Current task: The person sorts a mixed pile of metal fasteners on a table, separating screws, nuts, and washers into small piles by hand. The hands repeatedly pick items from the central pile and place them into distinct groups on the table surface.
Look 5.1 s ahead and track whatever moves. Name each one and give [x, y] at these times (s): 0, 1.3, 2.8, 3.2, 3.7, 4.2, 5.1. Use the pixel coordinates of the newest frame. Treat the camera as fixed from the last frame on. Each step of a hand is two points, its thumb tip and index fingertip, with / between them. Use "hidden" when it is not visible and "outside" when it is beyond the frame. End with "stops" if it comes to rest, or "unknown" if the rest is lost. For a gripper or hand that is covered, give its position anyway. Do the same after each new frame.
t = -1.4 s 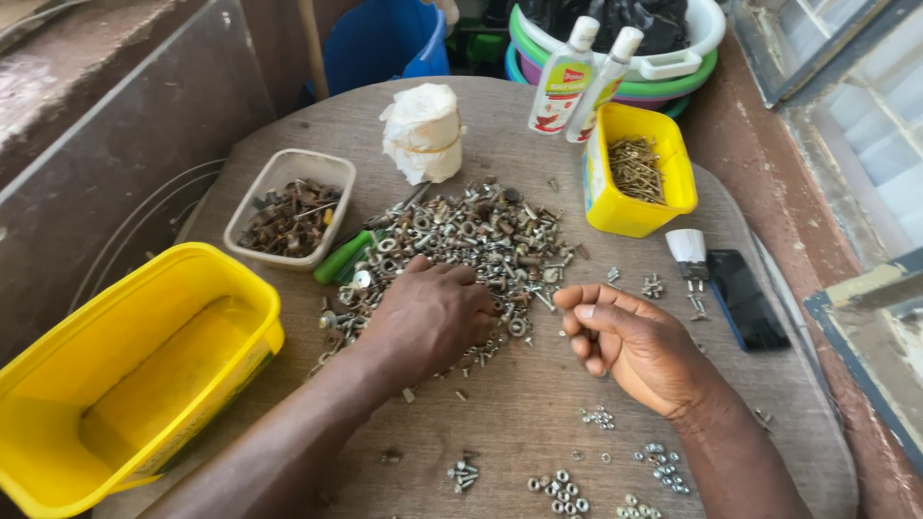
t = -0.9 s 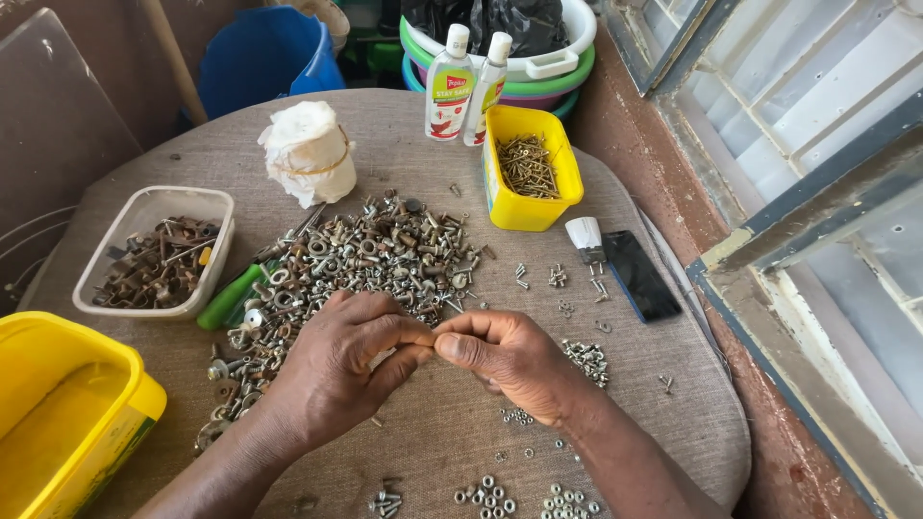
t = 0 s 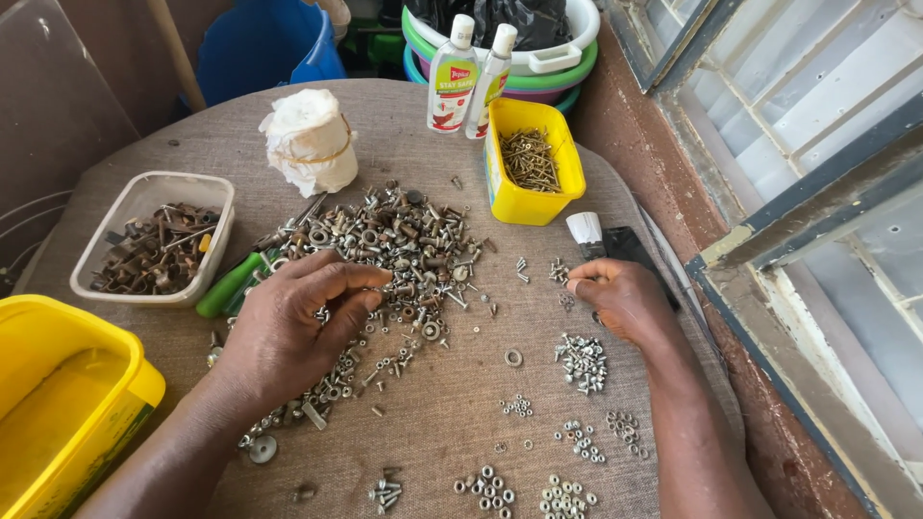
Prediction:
small metal lock washer: hidden hidden hidden hidden hidden [482, 341] [535, 337]
left hand: [380, 298]/[384, 281] [370, 289]/[375, 277] [385, 338]/[388, 328] [410, 351]/[393, 358] [409, 332]/[384, 350] [479, 350]/[461, 335] [393, 289]/[404, 253]
right hand: [570, 284]/[570, 282] [581, 316]/[561, 303] [596, 271]/[580, 264] [576, 281]/[562, 269] [564, 283]/[550, 273] [494, 350]/[454, 343] [538, 341]/[520, 350]

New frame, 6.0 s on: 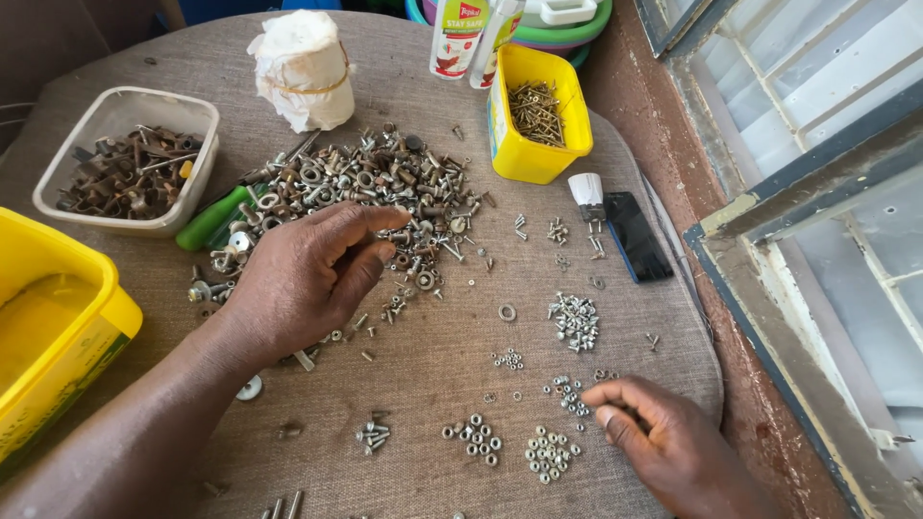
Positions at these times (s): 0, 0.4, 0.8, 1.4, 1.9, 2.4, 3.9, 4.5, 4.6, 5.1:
small metal washer: hidden hidden hidden hidden hidden hidden [441, 295] [622, 295] [630, 360] [579, 408]
left hand: [390, 252]/[401, 219] [389, 251]/[402, 219] [374, 223]/[384, 197] [384, 271]/[369, 300] [404, 281]/[370, 292] [366, 256]/[371, 301] [436, 296]/[435, 305] [390, 275]/[404, 254] [392, 279]/[408, 256] [393, 285]/[409, 258]
right hand: [602, 415]/[583, 403] [590, 438]/[584, 405] [598, 417]/[600, 391] [492, 300]/[488, 299] [485, 309]/[482, 305] [482, 305]/[478, 295] [445, 313]/[444, 297] [625, 311]/[627, 293] [632, 378]/[632, 360] [580, 423]/[576, 403]

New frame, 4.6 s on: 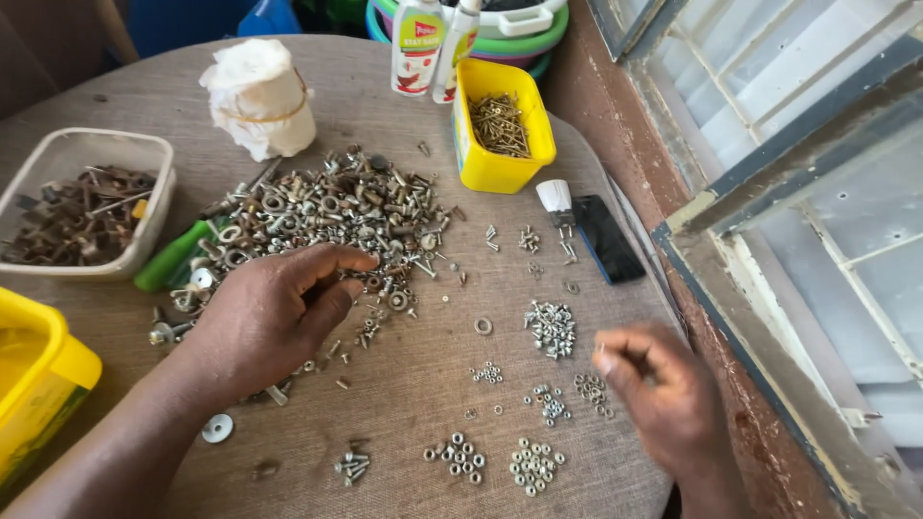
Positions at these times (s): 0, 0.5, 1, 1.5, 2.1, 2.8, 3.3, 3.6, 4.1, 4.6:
small metal washer: [598, 349] [554, 401] hidden hidden hidden hidden hidden hidden hidden hidden
left hand: [355, 290]/[370, 265] [357, 295]/[372, 267] [351, 297]/[363, 280] [354, 335]/[359, 328] [336, 230]/[346, 212] [314, 224]/[325, 196] [310, 219]/[322, 195] [310, 213]/[319, 187] [307, 214]/[321, 191] [296, 211]/[313, 187]
right hand: [602, 367]/[600, 349] [556, 416]/[551, 396] [617, 401]/[615, 385] [616, 389]/[617, 371] [554, 353]/[546, 340] [428, 310]/[414, 295] [428, 309]/[420, 298] [396, 343]/[359, 316] [395, 359]/[361, 315] [387, 325]/[374, 313]

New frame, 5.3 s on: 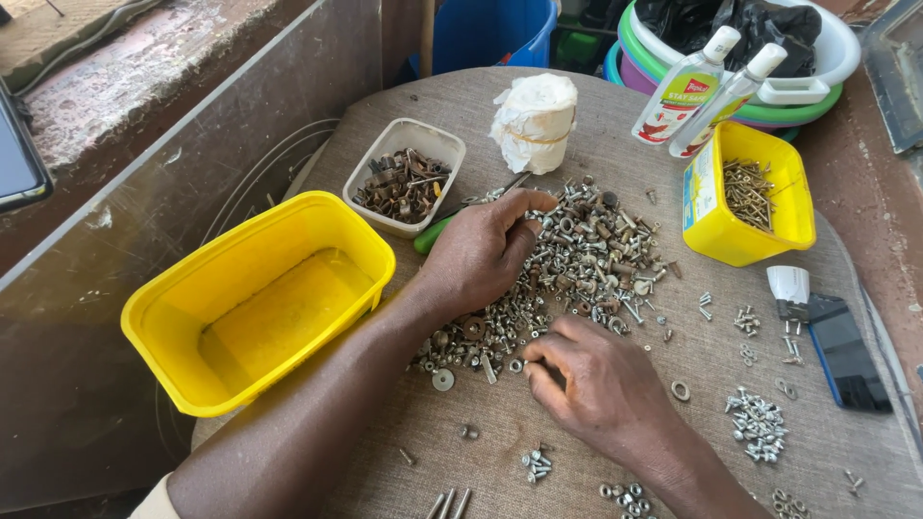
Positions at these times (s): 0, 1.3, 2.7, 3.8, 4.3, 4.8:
small silver hex nut: [526, 362] [553, 341] [605, 366] hidden hidden [573, 401]
left hand: [534, 225]/[554, 206] [526, 232]/[542, 220] [528, 232]/[554, 218] [509, 324]/[543, 292] [527, 270]/[542, 280] [524, 277]/[547, 283]
right hand: [530, 370]/[530, 355] [566, 348]/[565, 339] [617, 358]/[600, 364] [563, 393]/[558, 384] [513, 355]/[515, 353] [594, 408]/[584, 380]

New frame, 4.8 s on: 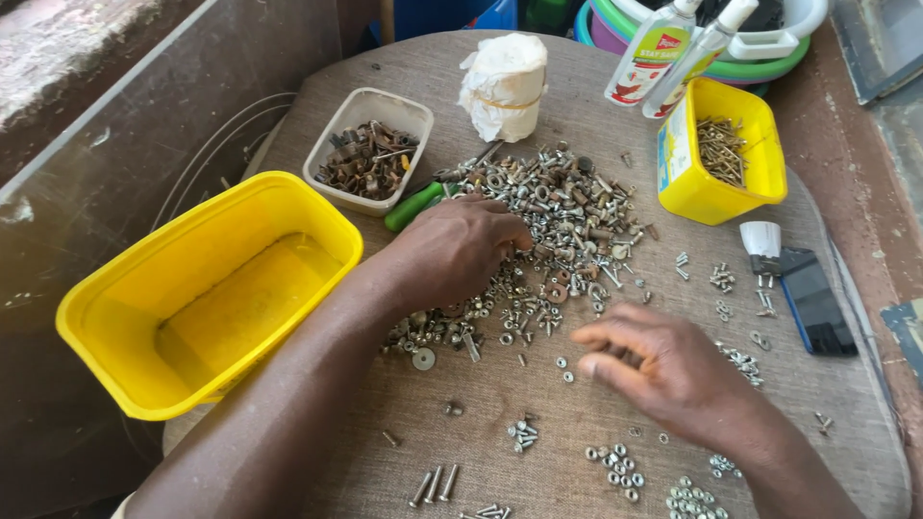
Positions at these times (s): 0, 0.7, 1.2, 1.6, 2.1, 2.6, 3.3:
left hand: [505, 245]/[528, 249] [499, 219]/[536, 211] [490, 210]/[532, 211] [489, 205]/[524, 200] [488, 192]/[525, 197] [491, 199]/[522, 206] [493, 199]/[522, 208]
right hand: [581, 369]/[570, 343] [486, 320]/[490, 310] [575, 362]/[574, 355] [490, 319]/[487, 314] [473, 318]/[473, 313] [477, 312]/[479, 310] [486, 316]/[478, 316]

